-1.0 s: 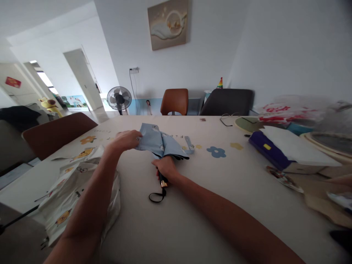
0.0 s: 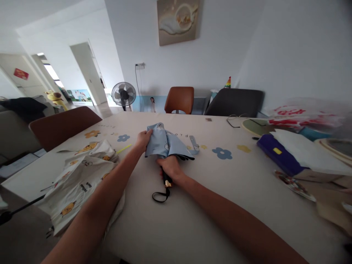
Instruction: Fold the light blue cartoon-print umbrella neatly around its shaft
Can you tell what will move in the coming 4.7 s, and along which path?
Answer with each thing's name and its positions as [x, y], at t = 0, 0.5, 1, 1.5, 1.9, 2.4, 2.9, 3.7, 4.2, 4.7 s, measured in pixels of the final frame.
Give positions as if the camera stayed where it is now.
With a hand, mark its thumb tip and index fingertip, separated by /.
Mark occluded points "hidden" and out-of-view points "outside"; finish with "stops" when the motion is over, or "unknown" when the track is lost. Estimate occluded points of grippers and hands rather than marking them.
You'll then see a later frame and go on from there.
light blue cartoon-print umbrella: [163, 146] [161, 146] [162, 147] [161, 146] [160, 147] [166, 145] [170, 144] [162, 148] [162, 144] [166, 146]
left hand: [151, 130]/[150, 136] [149, 131]/[148, 138] [149, 133]/[152, 138] [145, 127]/[147, 134] [143, 127]/[144, 132] [148, 132]/[148, 128] [169, 141]/[167, 134] [164, 134]/[163, 136] [161, 133]/[161, 133] [166, 134]/[162, 133]
right hand: [158, 163]/[159, 167] [155, 159]/[160, 165] [159, 152]/[162, 163] [158, 158]/[161, 164] [157, 159]/[161, 165] [160, 155]/[163, 163] [162, 156]/[163, 161] [159, 162]/[161, 165] [155, 157]/[156, 154] [159, 160]/[161, 162]

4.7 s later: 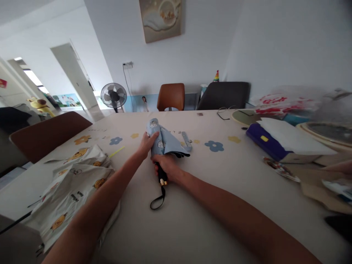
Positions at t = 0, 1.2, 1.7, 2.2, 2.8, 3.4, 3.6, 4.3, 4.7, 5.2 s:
light blue cartoon-print umbrella: [159, 144] [160, 143] [160, 142] [166, 143] [159, 143] [157, 145] stops
left hand: [158, 132]/[154, 132] [182, 150]/[184, 150] [174, 138]/[174, 140] [161, 139]/[159, 129] [143, 129]/[147, 125] [127, 147]/[128, 143] [143, 147]/[142, 150] [150, 154]/[153, 152] stops

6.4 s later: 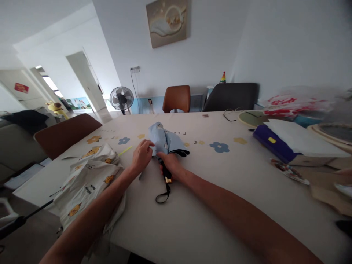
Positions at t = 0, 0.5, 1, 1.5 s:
left hand: [149, 148]/[155, 146] [164, 135]/[161, 126] [163, 130]/[162, 132] [161, 130]/[159, 132]

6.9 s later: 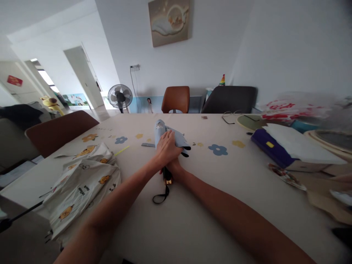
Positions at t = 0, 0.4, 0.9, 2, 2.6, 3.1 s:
left hand: [179, 148]/[175, 132] [176, 143]/[167, 130] [169, 131]/[170, 128] [145, 141]/[151, 141] [151, 134]/[156, 132] [146, 146]/[154, 138]

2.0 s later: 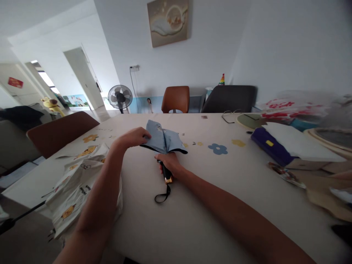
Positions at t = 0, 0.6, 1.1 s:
left hand: [145, 141]/[151, 141] [151, 134]/[156, 132] [146, 146]/[154, 138]

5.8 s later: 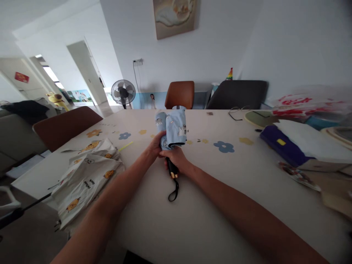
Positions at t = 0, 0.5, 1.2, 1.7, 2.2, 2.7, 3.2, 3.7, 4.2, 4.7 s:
light blue cartoon-print umbrella: [171, 136] [169, 137] [167, 137] [171, 134] [169, 135] [165, 135] [166, 135] [166, 135] [165, 135] [163, 136]

